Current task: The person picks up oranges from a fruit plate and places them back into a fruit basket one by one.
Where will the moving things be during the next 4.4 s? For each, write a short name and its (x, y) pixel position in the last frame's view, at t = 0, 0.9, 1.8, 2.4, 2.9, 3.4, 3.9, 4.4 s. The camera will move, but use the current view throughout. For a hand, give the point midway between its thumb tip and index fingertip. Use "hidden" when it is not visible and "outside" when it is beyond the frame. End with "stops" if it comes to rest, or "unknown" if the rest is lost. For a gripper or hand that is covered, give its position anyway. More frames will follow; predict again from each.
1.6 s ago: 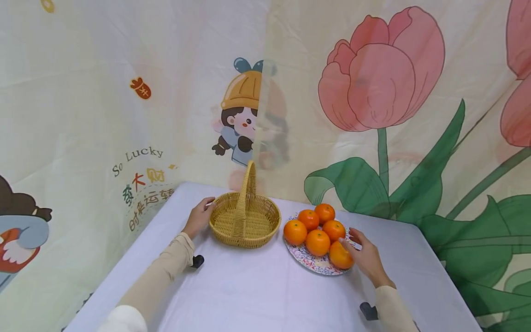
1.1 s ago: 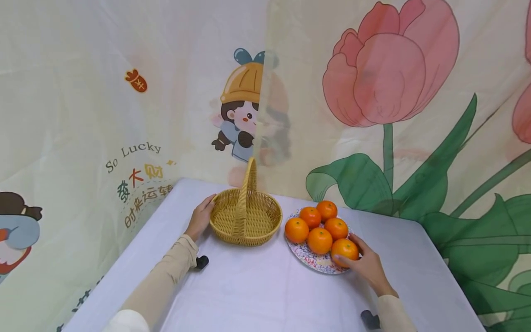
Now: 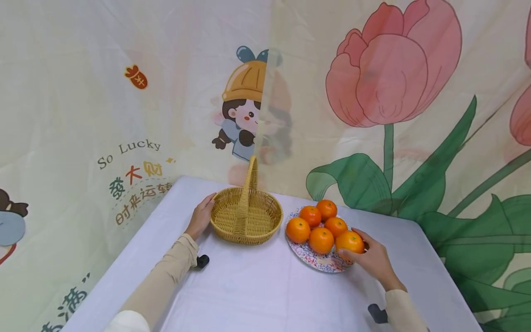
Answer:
orange: (349, 244) (273, 198) (234, 192) (235, 198) (232, 202) (231, 205) stops
right hand: (345, 239) (267, 195) (231, 189) (229, 195) (226, 200) (224, 205) unknown

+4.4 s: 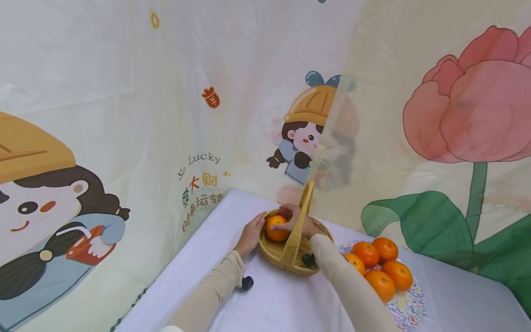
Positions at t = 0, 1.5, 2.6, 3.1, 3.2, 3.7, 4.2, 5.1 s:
orange: (397, 276) (397, 276) (397, 276) (400, 268) (400, 268) (400, 268) (407, 268) (395, 248)
right hand: (273, 218) (382, 233) (402, 261) (396, 262) (397, 262) (397, 263) (406, 264) (395, 243)

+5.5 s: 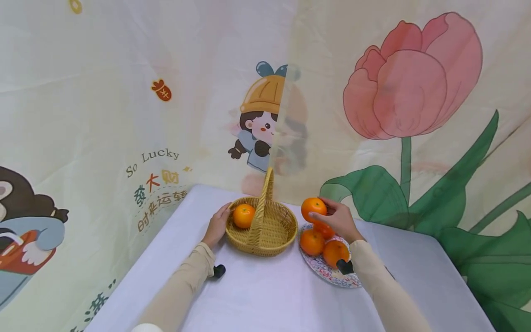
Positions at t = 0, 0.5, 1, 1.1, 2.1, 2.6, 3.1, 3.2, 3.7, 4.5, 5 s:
orange: (314, 209) (283, 205) (270, 203) (270, 203) (267, 216) (267, 218) stops
right hand: (313, 206) (280, 202) (266, 200) (266, 200) (264, 212) (263, 215) (263, 214) (264, 214) (293, 201) (333, 223) (334, 236)

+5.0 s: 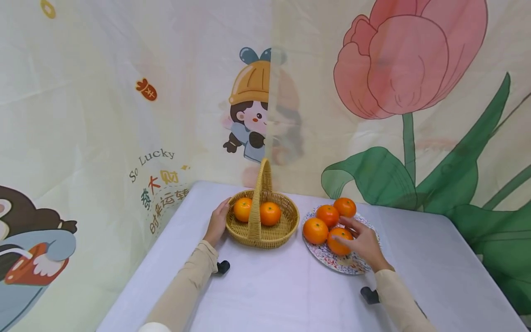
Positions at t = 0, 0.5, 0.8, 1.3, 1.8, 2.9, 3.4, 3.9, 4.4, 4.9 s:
orange: (340, 242) (340, 242) (340, 242) (340, 242) (344, 237) (289, 216) (284, 218) (281, 220) (279, 221) (277, 223)
right hand: (336, 227) (334, 233) (334, 236) (335, 236) (339, 232) (282, 212) (277, 216) (274, 217) (273, 218) (269, 221)

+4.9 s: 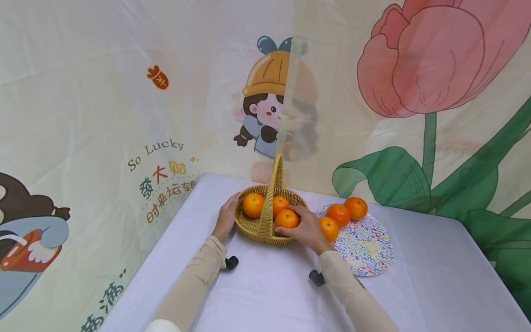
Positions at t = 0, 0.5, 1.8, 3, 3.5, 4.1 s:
right hand: (279, 219) (277, 222) (321, 218) (320, 224) stops

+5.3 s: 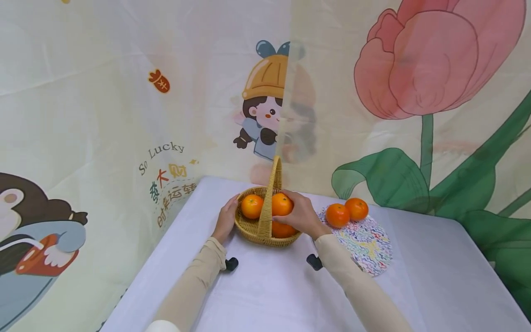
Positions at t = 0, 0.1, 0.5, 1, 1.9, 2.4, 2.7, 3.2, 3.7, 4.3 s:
orange: (280, 205) (277, 205) (265, 208) (258, 211) (256, 219) stops
right hand: (273, 204) (269, 204) (257, 210) (252, 211) (249, 217) (249, 221) (250, 222) (253, 217) (277, 208) (327, 197)

